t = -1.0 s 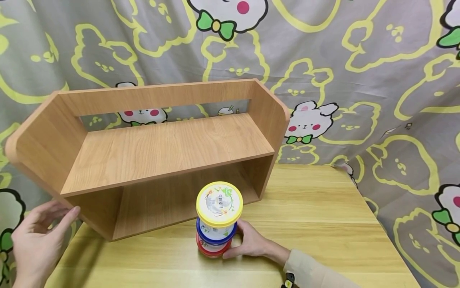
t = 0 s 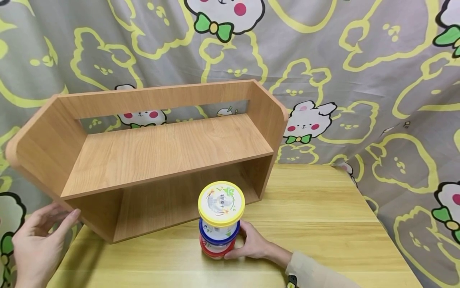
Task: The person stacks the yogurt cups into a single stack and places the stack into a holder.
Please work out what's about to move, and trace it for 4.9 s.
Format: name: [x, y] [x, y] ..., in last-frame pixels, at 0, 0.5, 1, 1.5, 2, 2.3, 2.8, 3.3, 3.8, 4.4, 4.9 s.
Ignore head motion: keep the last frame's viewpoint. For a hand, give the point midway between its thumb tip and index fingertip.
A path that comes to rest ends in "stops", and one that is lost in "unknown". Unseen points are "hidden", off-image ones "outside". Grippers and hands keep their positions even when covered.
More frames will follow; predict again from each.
stack of three yogurt cups: [219, 224] [226, 219] [238, 208] [254, 198] [259, 187] [257, 177] [252, 167] [257, 143] [260, 121] [253, 105] [247, 101]
right hand: [223, 240] [229, 236] [240, 229] [253, 222] [256, 213] [253, 205] [248, 196] [251, 175] [252, 156] [247, 138] [243, 131]

